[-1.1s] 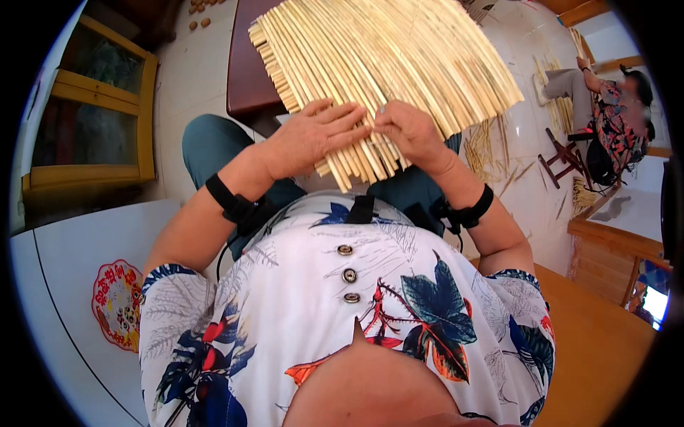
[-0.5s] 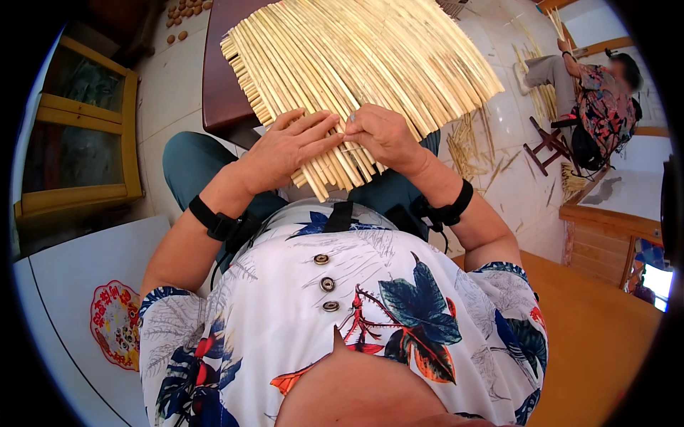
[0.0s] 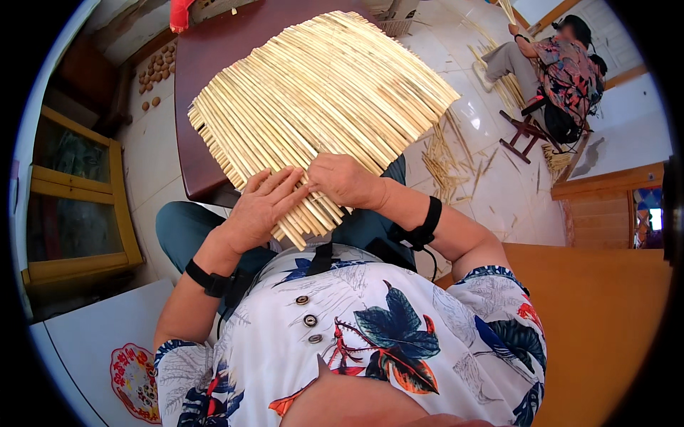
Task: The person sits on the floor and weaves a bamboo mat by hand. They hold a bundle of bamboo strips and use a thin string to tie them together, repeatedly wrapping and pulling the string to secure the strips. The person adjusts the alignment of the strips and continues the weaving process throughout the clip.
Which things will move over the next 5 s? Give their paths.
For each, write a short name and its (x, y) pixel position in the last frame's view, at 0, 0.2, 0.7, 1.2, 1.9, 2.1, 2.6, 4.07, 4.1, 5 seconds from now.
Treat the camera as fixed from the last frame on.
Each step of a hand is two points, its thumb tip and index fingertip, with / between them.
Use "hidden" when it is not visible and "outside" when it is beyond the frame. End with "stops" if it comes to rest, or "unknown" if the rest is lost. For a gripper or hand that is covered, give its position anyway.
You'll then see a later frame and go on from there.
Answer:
bamboo strip mat: (318, 109) (308, 112) (302, 127) (299, 132) (302, 137) (302, 138) hidden hidden hidden (246, 98)
thin white string: (314, 160) (292, 156) (477, 76) (388, 130) (325, 173) (325, 173) (324, 173) (320, 177) (320, 177) (291, 96)
left hand: (280, 215)/(309, 185) (276, 214)/(305, 187) (283, 205)/(314, 181) (286, 200)/(315, 180) (286, 201)/(322, 194) (285, 201)/(321, 194) unknown
right hand: (311, 188)/(312, 179) (299, 162)/(301, 157) (526, 0)/outside unknown

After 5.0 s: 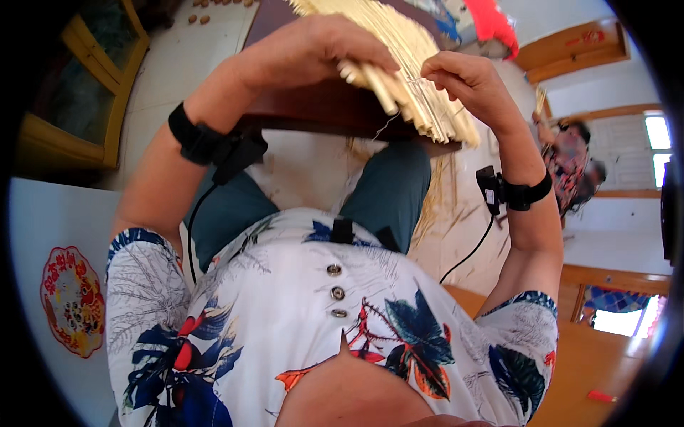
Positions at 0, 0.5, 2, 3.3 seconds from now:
bamboo strip mat: (401, 59) (500, 2) (475, 25) (423, 15)
thin white string: (415, 80) (489, 48) (493, 62) (418, 6)
right hand: (430, 79)/(422, 74) (568, 46)/(563, 16) (591, 46)/(578, 5) outside

